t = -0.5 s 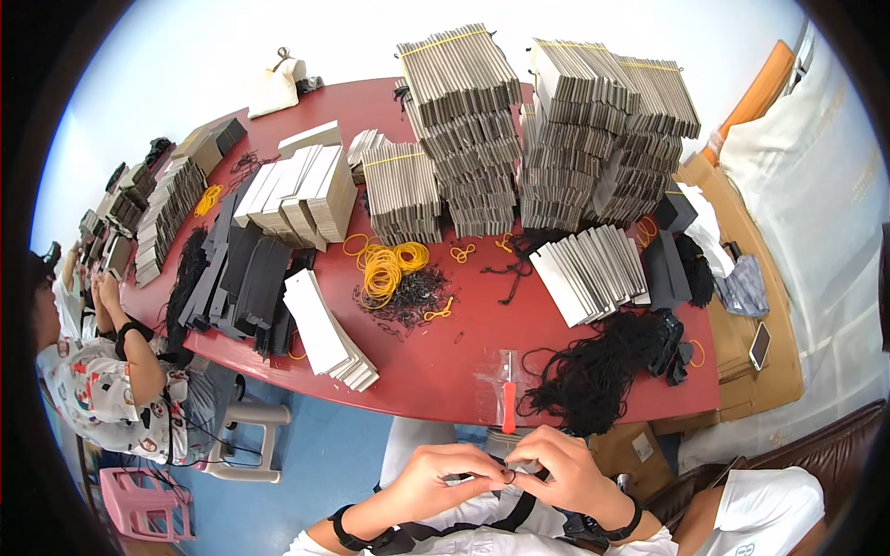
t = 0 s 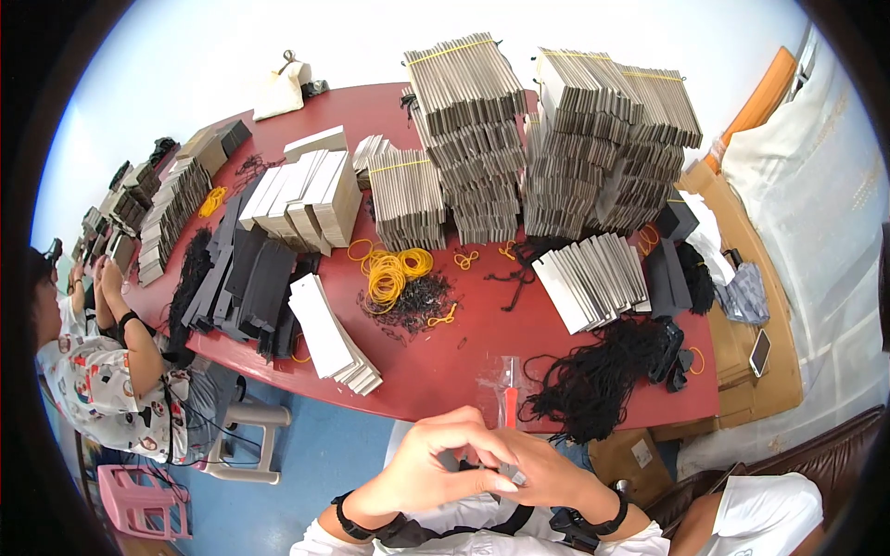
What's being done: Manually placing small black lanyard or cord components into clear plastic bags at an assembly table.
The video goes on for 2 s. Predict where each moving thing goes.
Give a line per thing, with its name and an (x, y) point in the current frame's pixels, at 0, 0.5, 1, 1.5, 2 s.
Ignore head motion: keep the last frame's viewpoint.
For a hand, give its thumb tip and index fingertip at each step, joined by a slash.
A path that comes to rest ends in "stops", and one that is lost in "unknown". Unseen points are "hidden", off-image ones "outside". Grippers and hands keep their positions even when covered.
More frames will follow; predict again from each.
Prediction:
white and grey card hang tag: (494, 468) (487, 467) (501, 484) (552, 399) (550, 276)
black cord loop: (487, 466) (474, 453) (472, 450) (493, 386) hidden
left hand: (507, 483)/(509, 458) (474, 423)/(463, 412) (461, 420)/(448, 414) (462, 381)/(455, 375) (486, 367)/(484, 339)
right hand: (481, 484)/(473, 446) (466, 476)/(467, 455) (468, 502)/(466, 470) (566, 405)/(565, 378) (561, 292)/(566, 273)

